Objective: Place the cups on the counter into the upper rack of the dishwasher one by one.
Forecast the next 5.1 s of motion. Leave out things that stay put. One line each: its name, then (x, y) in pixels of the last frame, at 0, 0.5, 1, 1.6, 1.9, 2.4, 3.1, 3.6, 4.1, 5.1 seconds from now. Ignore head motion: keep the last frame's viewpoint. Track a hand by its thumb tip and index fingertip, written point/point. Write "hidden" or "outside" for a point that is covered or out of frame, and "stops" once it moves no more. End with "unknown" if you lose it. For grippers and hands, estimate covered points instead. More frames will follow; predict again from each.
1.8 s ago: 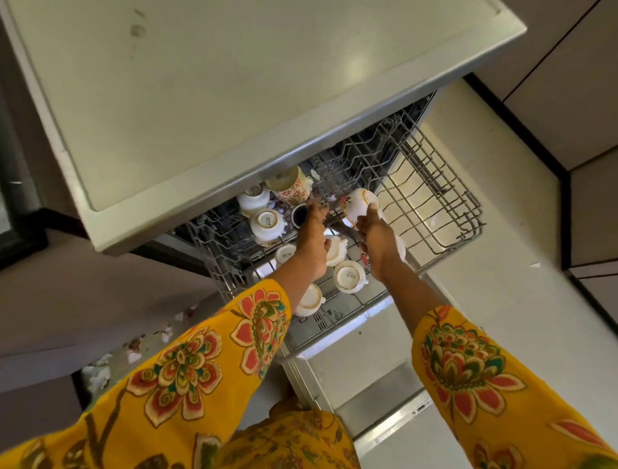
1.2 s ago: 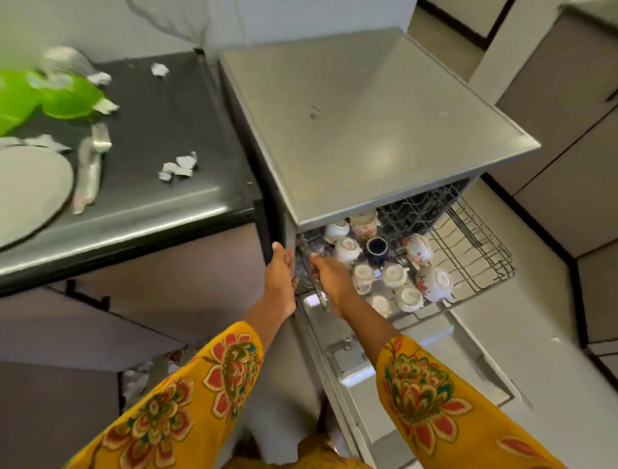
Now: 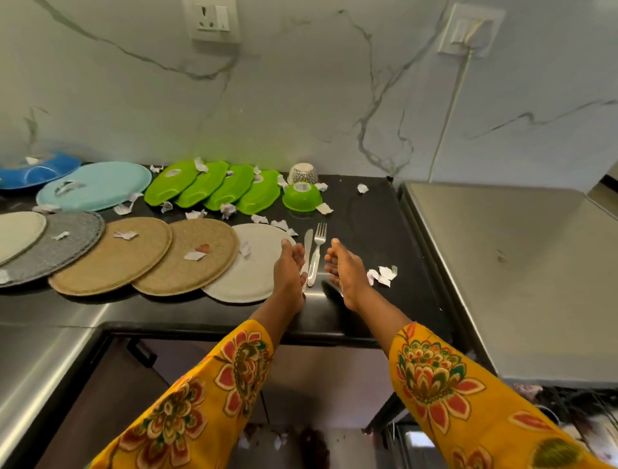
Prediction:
small green plastic bowl: (302, 196) (302, 196) (303, 196) (306, 198) (311, 212) (336, 270) (432, 351) (569, 441) outside (617, 428)
left hand: (287, 241)/(305, 245) (282, 195)/(293, 202) (286, 176)/(301, 182) (287, 171)/(301, 179) (288, 184)/(301, 196) (310, 237)/(326, 253) (403, 309)/(408, 322) (540, 398)/(528, 392) outside/(590, 439) (593, 398)/(589, 402)
right hand: (333, 241)/(321, 255) (317, 193)/(310, 202) (310, 174)/(310, 186) (312, 184)/(318, 186) (317, 202)/(324, 198) (348, 263)/(364, 252) (461, 352)/(468, 337) (616, 449)/(594, 437) outside outside

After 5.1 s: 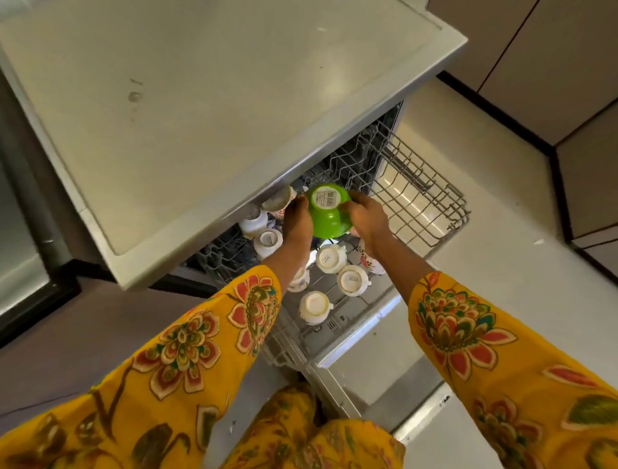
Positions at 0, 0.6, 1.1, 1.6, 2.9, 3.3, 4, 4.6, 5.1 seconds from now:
small green plastic bowl: (328, 210) (327, 185) (328, 188) (329, 186) (321, 191) stops
left hand: (302, 196)/(310, 198) (307, 178)/(311, 180) (315, 172)/(316, 181) (316, 177)/(320, 185) (79, 344)/(132, 306) outside outside outside outside
right hand: (341, 206)/(344, 192) (340, 171)/(335, 171) (335, 171)/(332, 177) (342, 163)/(339, 174) (140, 313)/(153, 303) outside outside outside outside

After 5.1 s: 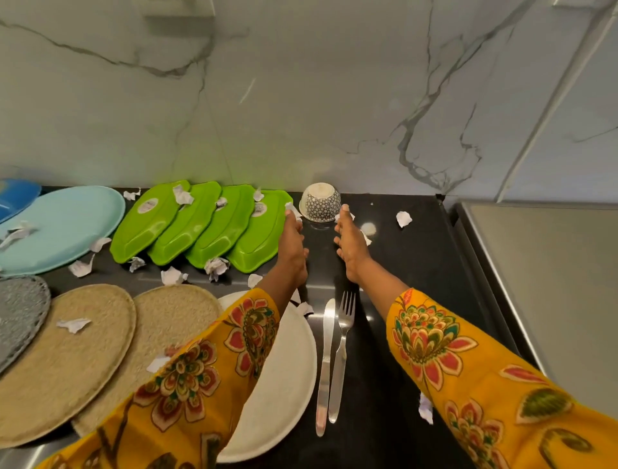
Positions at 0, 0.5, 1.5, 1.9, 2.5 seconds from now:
black-and-white patterned cup: (321, 202) (322, 202) (344, 303) (445, 464) outside
left hand: (290, 211)/(302, 220) (308, 186)/(325, 192) (328, 294)/(310, 281) outside/(402, 425) outside
right hand: (341, 205)/(336, 214) (336, 175)/(329, 187) (359, 300)/(374, 293) outside outside

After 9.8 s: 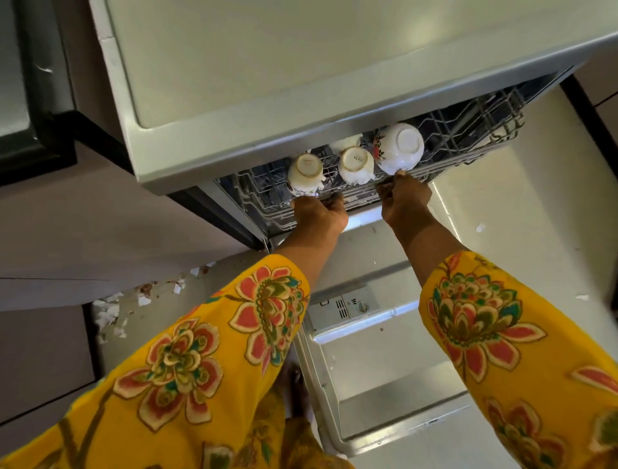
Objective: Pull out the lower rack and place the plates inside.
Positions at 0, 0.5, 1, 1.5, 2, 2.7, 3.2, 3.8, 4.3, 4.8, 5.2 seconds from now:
upper wire dishwasher rack: (372, 155) (370, 152) (369, 142) (341, 149) stops
lower wire dishwasher rack: (333, 208) (333, 208) (333, 208) (333, 208) (333, 208) (337, 197) (345, 218) (365, 249) (371, 268) (377, 280) (379, 279)
left hand: (303, 189)/(320, 187) (300, 180)/(316, 178) (303, 159)/(316, 164) (297, 172)/(321, 178) (327, 206)/(333, 212) (335, 214)/(340, 195) (350, 254)/(354, 239) (369, 304)/(377, 292) (388, 345)/(397, 335) (399, 364)/(404, 360) (367, 327)/(370, 331)

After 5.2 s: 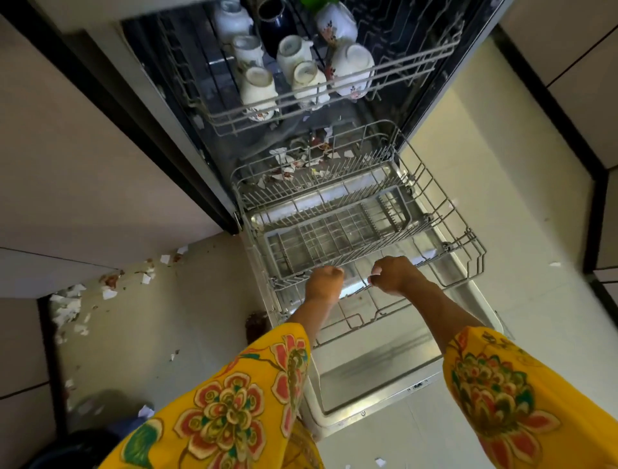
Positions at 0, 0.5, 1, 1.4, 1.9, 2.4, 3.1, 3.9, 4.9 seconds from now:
left hand: (338, 272)/(342, 280) (212, 205)/(227, 224) outside unknown
right hand: (368, 274)/(373, 271) (281, 242)/(291, 247) (23, 190)/(71, 189) outside unknown

